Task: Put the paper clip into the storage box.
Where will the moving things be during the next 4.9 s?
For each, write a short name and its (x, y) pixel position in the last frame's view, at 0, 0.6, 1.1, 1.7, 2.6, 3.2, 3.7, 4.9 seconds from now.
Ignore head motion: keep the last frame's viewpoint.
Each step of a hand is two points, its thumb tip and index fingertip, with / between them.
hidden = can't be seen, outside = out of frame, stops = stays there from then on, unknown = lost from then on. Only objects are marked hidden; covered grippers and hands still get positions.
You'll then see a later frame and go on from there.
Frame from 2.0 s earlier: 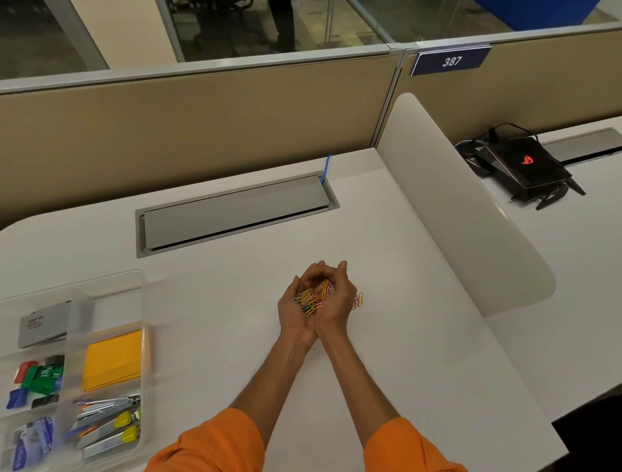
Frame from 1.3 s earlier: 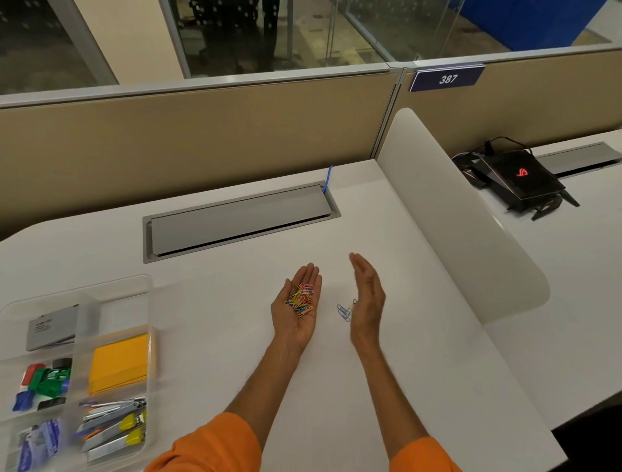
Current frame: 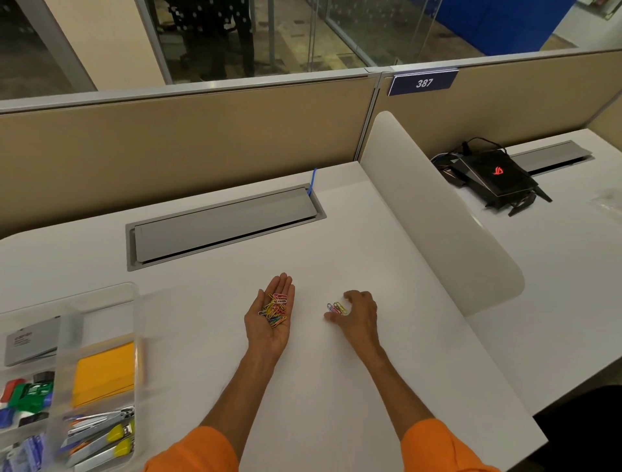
pile of colorful paper clips: (275, 308) (279, 311) (283, 311) (283, 312) (302, 313) (299, 309) (294, 301) (114, 326)
small bunch of paper clips: (337, 308) (331, 307) (329, 307) (330, 306) (308, 297) hidden hidden hidden
left hand: (266, 291)/(281, 279) (271, 291)/(289, 280) (274, 292)/(292, 281) (274, 292)/(293, 281) (296, 291)/(314, 283) (293, 288)/(308, 280) (282, 284)/(302, 272) (43, 335)/(69, 314)
right hand: (328, 315)/(341, 298) (331, 308)/(334, 312) (333, 312)/(332, 312) (335, 314)/(335, 308) (308, 306)/(302, 298) (319, 286)/(303, 282) (344, 288)/(312, 278) (110, 307)/(81, 309)

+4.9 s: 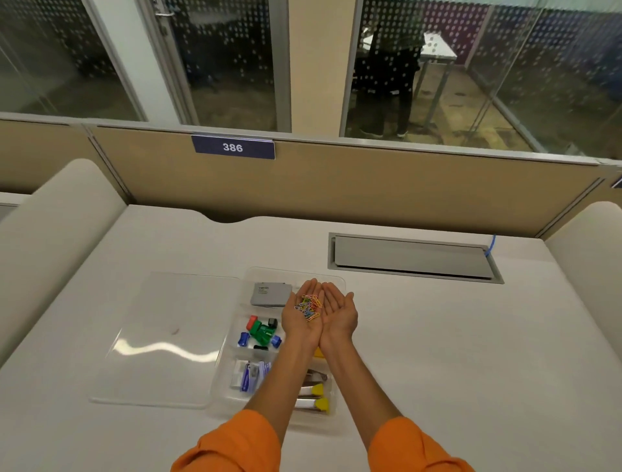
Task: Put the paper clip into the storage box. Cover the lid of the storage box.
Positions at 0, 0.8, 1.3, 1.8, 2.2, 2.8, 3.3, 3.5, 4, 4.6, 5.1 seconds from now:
pile of colorful paper clips: (308, 307) (317, 298) stops
clear plastic storage box lid: (167, 338) (167, 338) (167, 338) (167, 338) (175, 338) (170, 337) (148, 322) (159, 317) (234, 312) (273, 338) (294, 341)
left hand: (295, 294)/(314, 286) (289, 275)/(311, 285) (309, 287)/(316, 291) (218, 307)/(219, 302) (117, 350)/(111, 349) (96, 349)/(89, 353) (103, 315)/(100, 312) (130, 306)/(132, 299) (242, 327)/(238, 315) (326, 389)/(325, 355) (262, 332)/(254, 312)
right hand: (347, 292)/(324, 286) (351, 288)/(326, 295) (339, 288)/(329, 292) (306, 332)/(309, 318) (324, 343)/(319, 331) (328, 356)/(329, 330) (315, 343)/(330, 325) (301, 351)/(328, 324) (301, 351)/(327, 330) (332, 318)/(325, 313) (347, 336)/(352, 324)

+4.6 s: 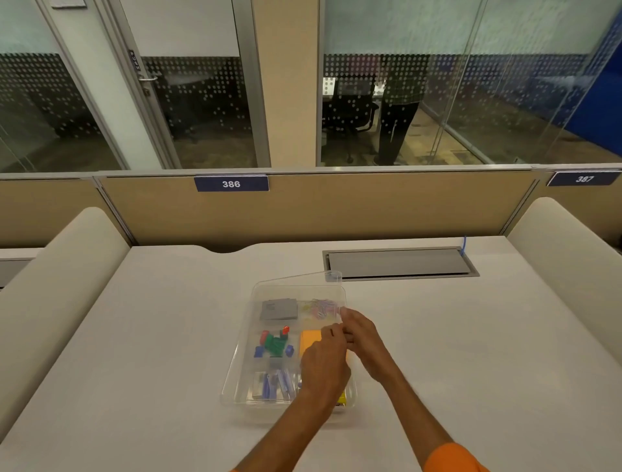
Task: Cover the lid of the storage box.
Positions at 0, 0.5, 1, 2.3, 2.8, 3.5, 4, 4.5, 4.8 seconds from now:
clear plastic storage box lid: (290, 341) (307, 345) (301, 348) stops
left hand: (344, 377)/(339, 347) (278, 339)/(269, 322) (255, 339)/(253, 336) (246, 339)/(250, 341) (255, 344)/(244, 326) (294, 337)/(272, 312) (294, 335)/(277, 312) stops
right hand: (340, 312)/(334, 311) (354, 333)/(356, 323) (352, 337)/(355, 330) (352, 335)/(352, 333) (338, 341)/(345, 320) (302, 334)/(325, 308) (302, 335)/(324, 307) stops

